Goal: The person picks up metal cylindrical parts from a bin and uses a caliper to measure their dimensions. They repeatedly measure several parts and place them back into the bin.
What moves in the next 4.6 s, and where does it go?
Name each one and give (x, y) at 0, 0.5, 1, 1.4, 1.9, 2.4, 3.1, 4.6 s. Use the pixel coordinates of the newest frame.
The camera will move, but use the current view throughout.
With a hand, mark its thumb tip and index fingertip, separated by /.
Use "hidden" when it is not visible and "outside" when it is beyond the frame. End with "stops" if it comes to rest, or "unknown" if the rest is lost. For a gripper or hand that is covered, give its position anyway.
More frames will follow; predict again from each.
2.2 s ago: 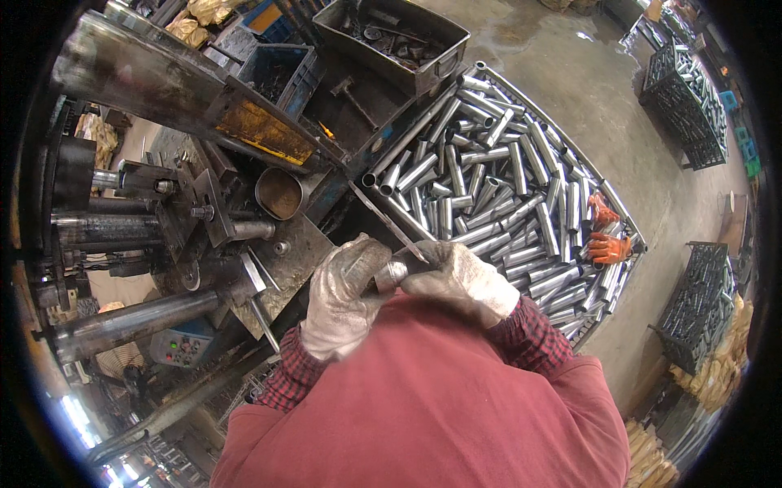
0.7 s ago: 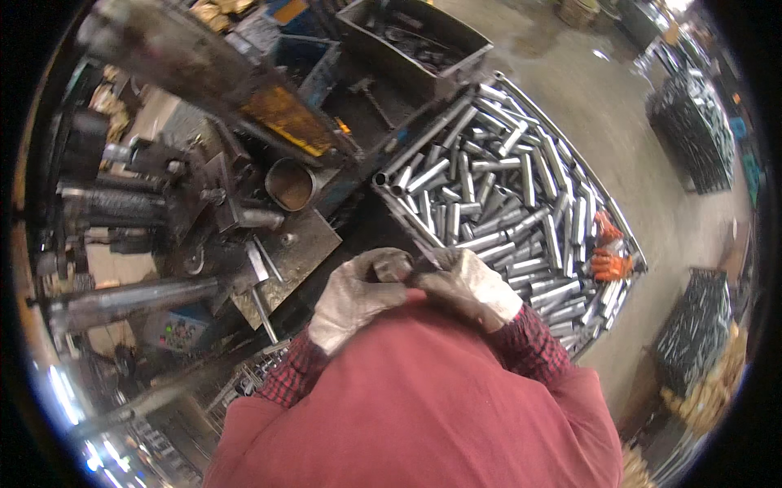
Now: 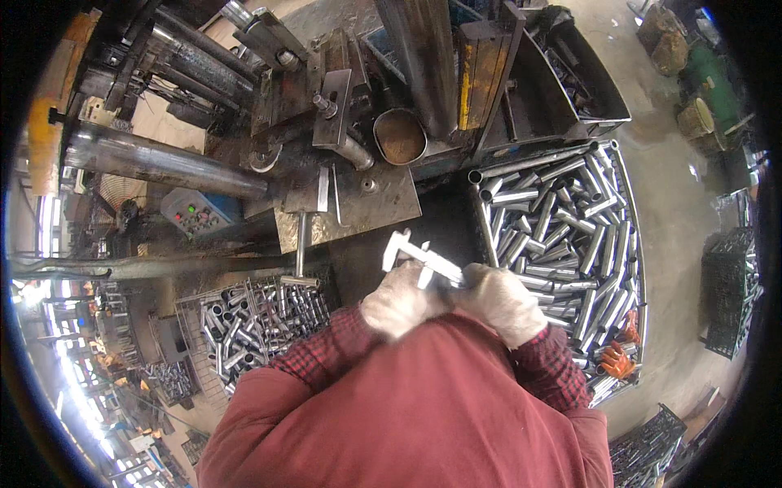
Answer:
steel vernier caliper: (437, 264) (498, 282) (469, 282) (475, 288) (500, 250) (506, 248) (509, 273) (492, 277)
short cylindrical metal part: (412, 232) (361, 207) stops
short cylindrical metal part: (368, 185) (368, 185) (368, 185) (399, 215) (470, 287) (478, 286) (458, 270) (453, 274)
left hand: (445, 298)/(448, 282) (381, 221)/(373, 212) (379, 203)/(364, 188) (372, 197)/(372, 191) (469, 301)/(491, 267) (477, 314)/(499, 267) (464, 294)/(472, 260) (425, 231)/(465, 257)
right hand: (447, 290)/(465, 286) (482, 300)/(493, 300) (455, 298)/(459, 300) (463, 315)/(467, 319) (480, 273)/(471, 285) (504, 269)/(480, 264) (496, 303)/(510, 299) (476, 305)/(496, 307)

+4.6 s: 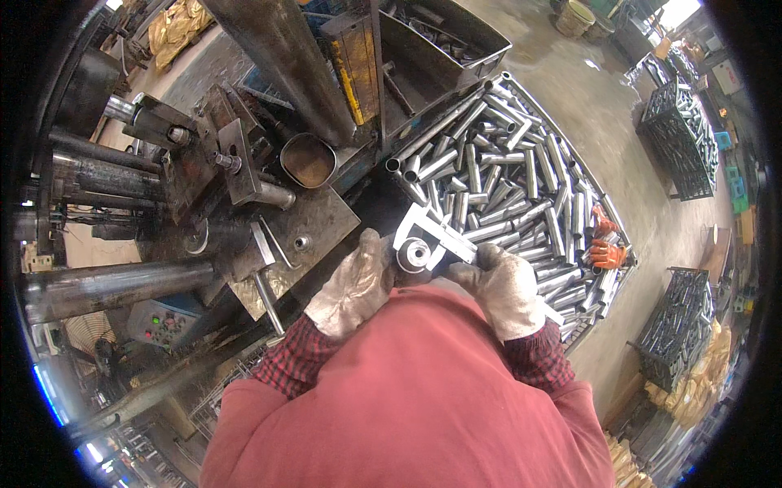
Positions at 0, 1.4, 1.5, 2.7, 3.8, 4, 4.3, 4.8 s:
steel vernier caliper: (452, 242) (448, 251) (447, 250) (444, 244) (489, 231) (492, 231) (496, 235) (484, 244)
short cylindrical metal part: (414, 255) (398, 259) (397, 258) (399, 257) (372, 250) (357, 240) hidden hidden
left hand: (368, 229)/(418, 236) (417, 275)/(399, 255) (416, 274)/(398, 254) (398, 269)/(394, 243) (368, 240)/(370, 236) (353, 234)/(358, 239) (330, 221)/(333, 216) (327, 210)/(329, 214)
right hand: (451, 273)/(470, 266) (452, 276)/(463, 260) (451, 276)/(462, 261) (450, 272)/(464, 262) (497, 258)/(508, 254) (501, 259)/(511, 256) (503, 263)/(513, 257) (494, 268)/(502, 269)

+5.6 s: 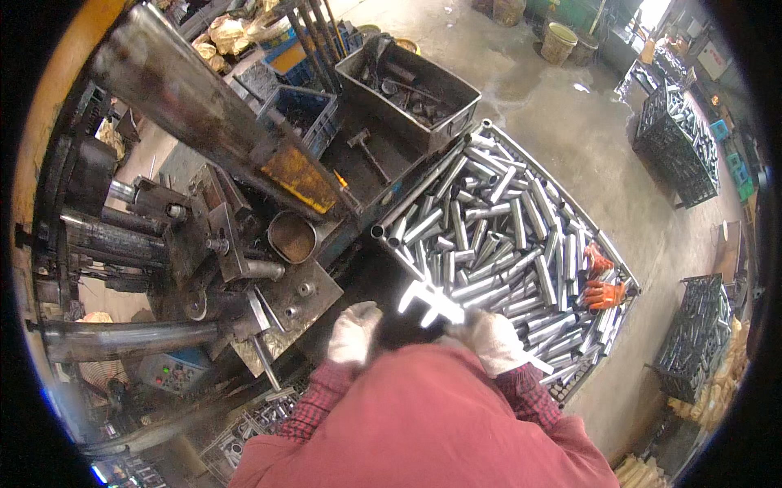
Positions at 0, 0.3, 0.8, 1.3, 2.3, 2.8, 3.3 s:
steel vernier caliper: (446, 307) (488, 288) (498, 305) (493, 331) (500, 329) (496, 323) (495, 317)
left hand: (378, 313)/(371, 307) (425, 289)/(416, 281) (478, 207)/(475, 216) (408, 125)/(410, 121) (414, 80)/(411, 86) (421, 84)/(411, 81) (383, 123)/(381, 123)
right hand: (450, 330)/(468, 325) (487, 309)/(499, 315) (490, 322)/(503, 333) (484, 345)/(486, 355) (490, 343)/(494, 352) (487, 337)/(490, 346) (486, 330)/(490, 338)

